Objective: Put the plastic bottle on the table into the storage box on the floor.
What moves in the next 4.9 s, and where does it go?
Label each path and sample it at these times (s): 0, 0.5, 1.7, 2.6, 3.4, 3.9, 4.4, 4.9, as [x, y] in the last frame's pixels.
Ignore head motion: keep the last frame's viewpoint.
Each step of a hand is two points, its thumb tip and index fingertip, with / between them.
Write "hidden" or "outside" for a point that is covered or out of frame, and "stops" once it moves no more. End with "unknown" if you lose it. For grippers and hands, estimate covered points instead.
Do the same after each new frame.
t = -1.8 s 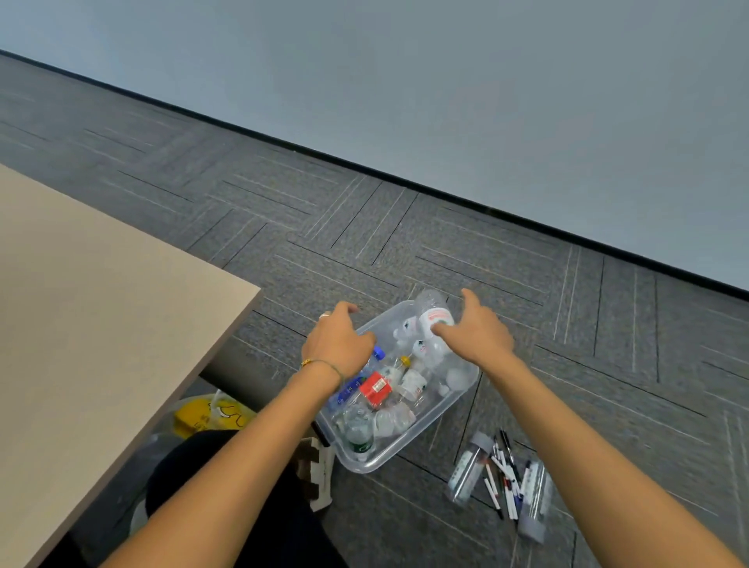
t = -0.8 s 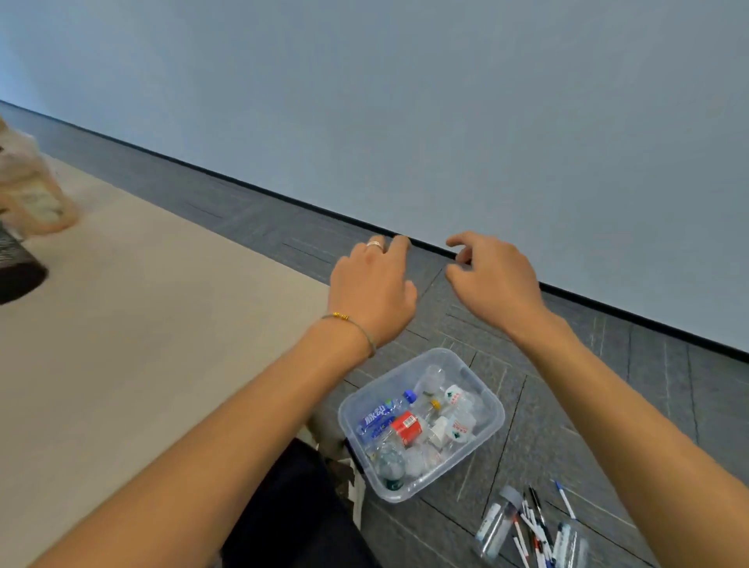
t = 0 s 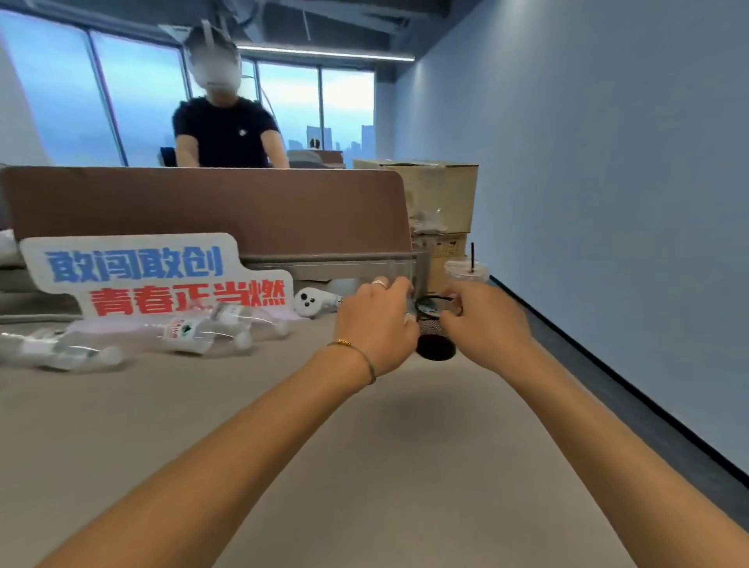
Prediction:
clear water bottle with white label: [193, 336] [193, 336] [147, 313] [231, 328] [580, 365] outside outside outside
clear water bottle with white label: [246, 321] [246, 321] [211, 321] [282, 290] [710, 379] outside outside outside
left hand: [411, 316]/[409, 291] [235, 322]/[233, 290] [160, 314]/[137, 293] [235, 317]/[226, 319] [678, 391]/[626, 377] outside outside outside
right hand: [443, 310]/[436, 292] [310, 300]/[304, 286] [207, 312]/[211, 288] [260, 307]/[283, 279] [704, 379]/outside outside outside outside

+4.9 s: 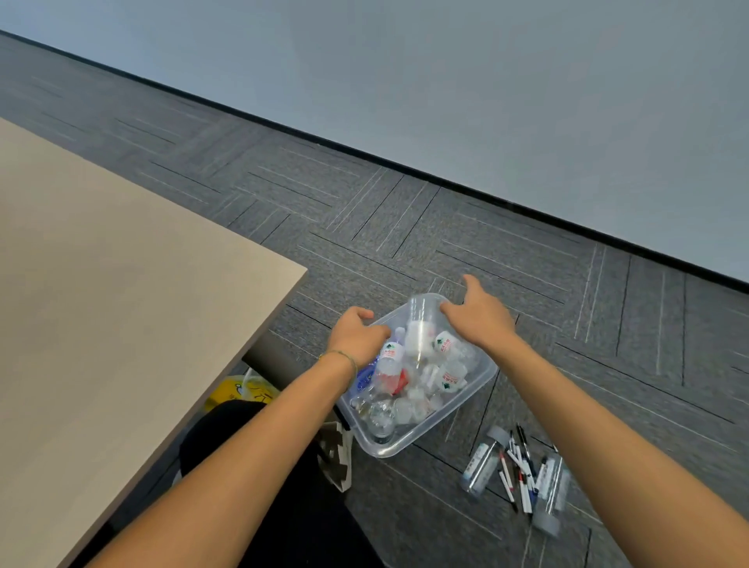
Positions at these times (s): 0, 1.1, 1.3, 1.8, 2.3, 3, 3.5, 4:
left hand: [385, 333]/[375, 319] [217, 221]/[208, 150] outside unknown
right hand: [444, 303]/[466, 273] [246, 210]/[231, 175] outside unknown

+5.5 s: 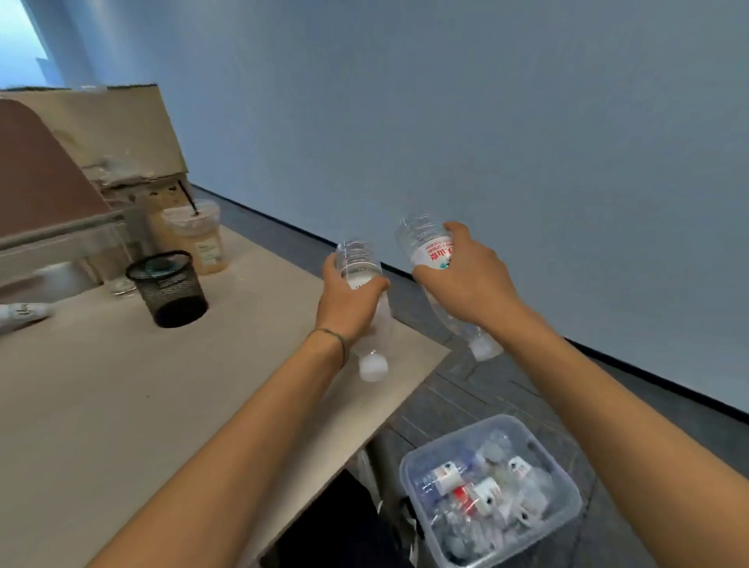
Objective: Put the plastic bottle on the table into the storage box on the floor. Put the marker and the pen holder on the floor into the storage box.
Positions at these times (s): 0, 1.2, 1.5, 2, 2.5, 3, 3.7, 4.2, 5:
clear water bottle with white cap: [365, 305] [494, 502] stops
clear water bottle with red and white label: [445, 275] [545, 458] [533, 498] stops
left hand: [386, 281]/[346, 253] [493, 411]/[475, 397] [488, 410]/[475, 395] [520, 437]/[507, 409] [611, 512]/[589, 469] outside/[669, 550] outside outside outside
right hand: [416, 264]/[443, 223] [545, 419]/[573, 406] [544, 415]/[555, 396] [569, 448]/[573, 411] [664, 541]/[661, 488] outside outside outside outside

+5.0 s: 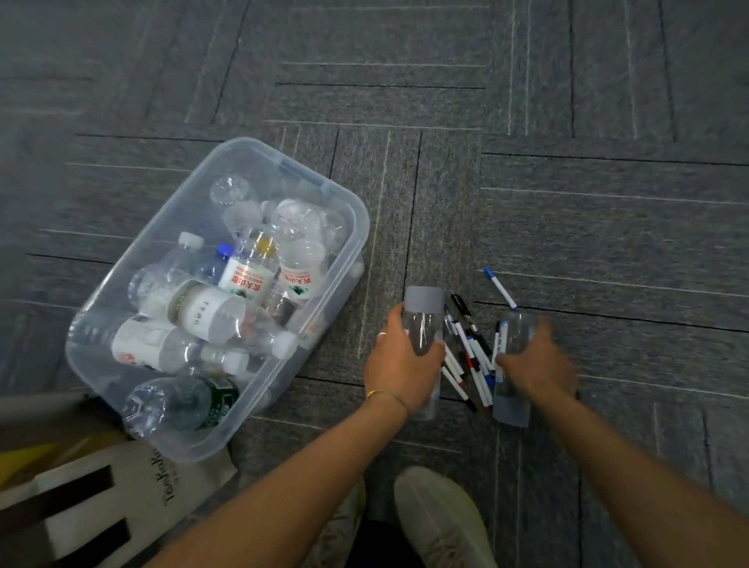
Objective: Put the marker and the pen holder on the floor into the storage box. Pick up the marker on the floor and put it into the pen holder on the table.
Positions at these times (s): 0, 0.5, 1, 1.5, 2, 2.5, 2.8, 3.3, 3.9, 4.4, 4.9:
clear tube container with gray cap: [423, 345] [346, 303] [146, 282] [151, 297] [205, 265] [214, 287] stops
clear tube container with gray cap: [514, 368] [474, 312] [322, 277] [271, 233] [234, 236] stops
bunch of markers and clear pen: [459, 369] [459, 369] [459, 369] [459, 369] [459, 369] [459, 369] [459, 369] [456, 370] [385, 365] [444, 344] [432, 340]
bunch of markers and black pen: [476, 351] [476, 351] [476, 351] [476, 351] [476, 351] [476, 351] [476, 351] [476, 351] [467, 340] [506, 328] [486, 335]
left hand: [440, 338]/[406, 299] [347, 305]/[298, 253] [54, 292]/[26, 283] [26, 321]/[26, 285] [52, 316]/[53, 280] [378, 320]/[379, 304] [438, 361]/[428, 392] [464, 372]/[447, 383] [395, 363]/[401, 376] [459, 336]/[447, 353] [436, 328]/[440, 355]
right hand: [492, 353]/[546, 317] [435, 306]/[460, 274] [219, 313]/[255, 238] [153, 262]/[189, 176] [213, 214]/[198, 167] [476, 280]/[459, 250] [503, 325]/[487, 313] [504, 354]/[489, 349] [444, 349]/[441, 345] [500, 320]/[501, 338] [485, 342]/[490, 354]

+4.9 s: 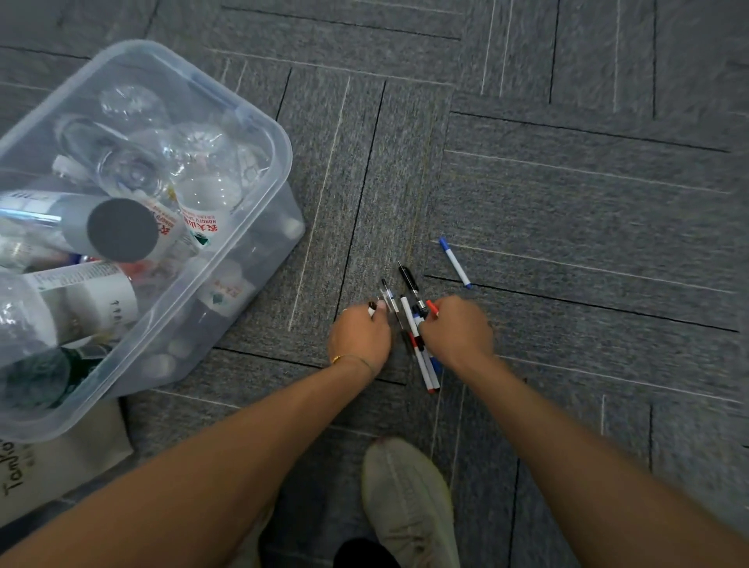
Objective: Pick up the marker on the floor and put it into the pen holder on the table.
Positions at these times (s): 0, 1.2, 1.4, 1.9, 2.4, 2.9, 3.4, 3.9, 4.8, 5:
bunch of markers and clear pen: [373, 314] [418, 349] [412, 343] [391, 351] [420, 324] [421, 320] [422, 315] [426, 306] [392, 297] [392, 288]
bunch of markers and black pen: [434, 313] [481, 317] [468, 335] [438, 345] [502, 325] [481, 310] [486, 300] [484, 265] [473, 230] [464, 247]
left hand: [378, 301]/[378, 330] [434, 356]/[421, 363] [426, 345]/[422, 362] [398, 358]/[408, 364] [434, 326]/[426, 338] [434, 315]/[431, 336] [445, 320]/[436, 334] [438, 304]/[444, 320] [408, 301]/[390, 316] [402, 288]/[398, 310]
right hand: [431, 319]/[435, 332] [468, 324]/[471, 341] [461, 344]/[470, 358] [426, 355]/[435, 361] [494, 324]/[492, 341] [472, 321]/[485, 329] [481, 301]/[488, 323] [480, 269]/[486, 282] [476, 244]/[486, 247] [472, 260]/[479, 251]

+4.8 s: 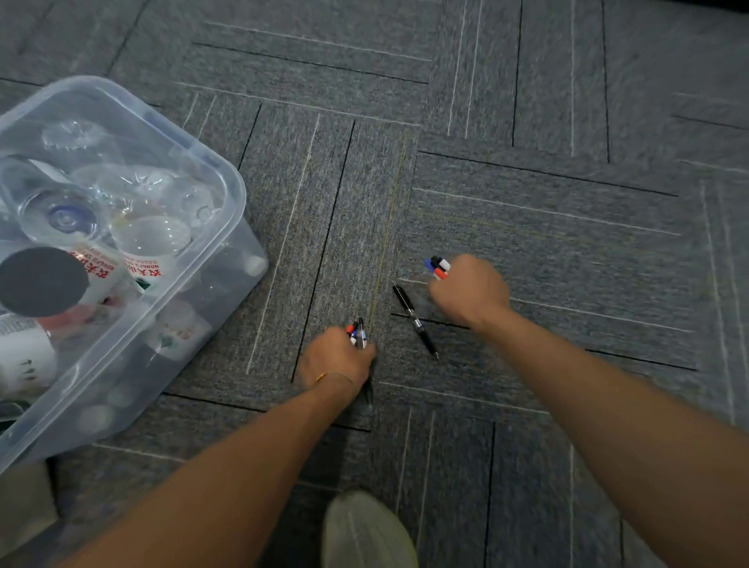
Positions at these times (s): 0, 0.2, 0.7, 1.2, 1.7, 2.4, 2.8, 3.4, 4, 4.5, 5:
bunch of markers and clear pen: [357, 337] [357, 330] [346, 318] [291, 222] hidden hidden hidden hidden hidden hidden hidden
bunch of markers and black pen: [439, 269] [431, 285] [398, 305] [402, 231] hidden hidden hidden hidden hidden hidden hidden
left hand: [373, 341]/[355, 357] [367, 329]/[362, 352] [363, 323]/[352, 331] [298, 199]/[283, 271] unknown
right hand: [441, 284]/[451, 288] [437, 300]/[444, 290] [392, 319]/[407, 322] [360, 227]/[342, 228] unknown

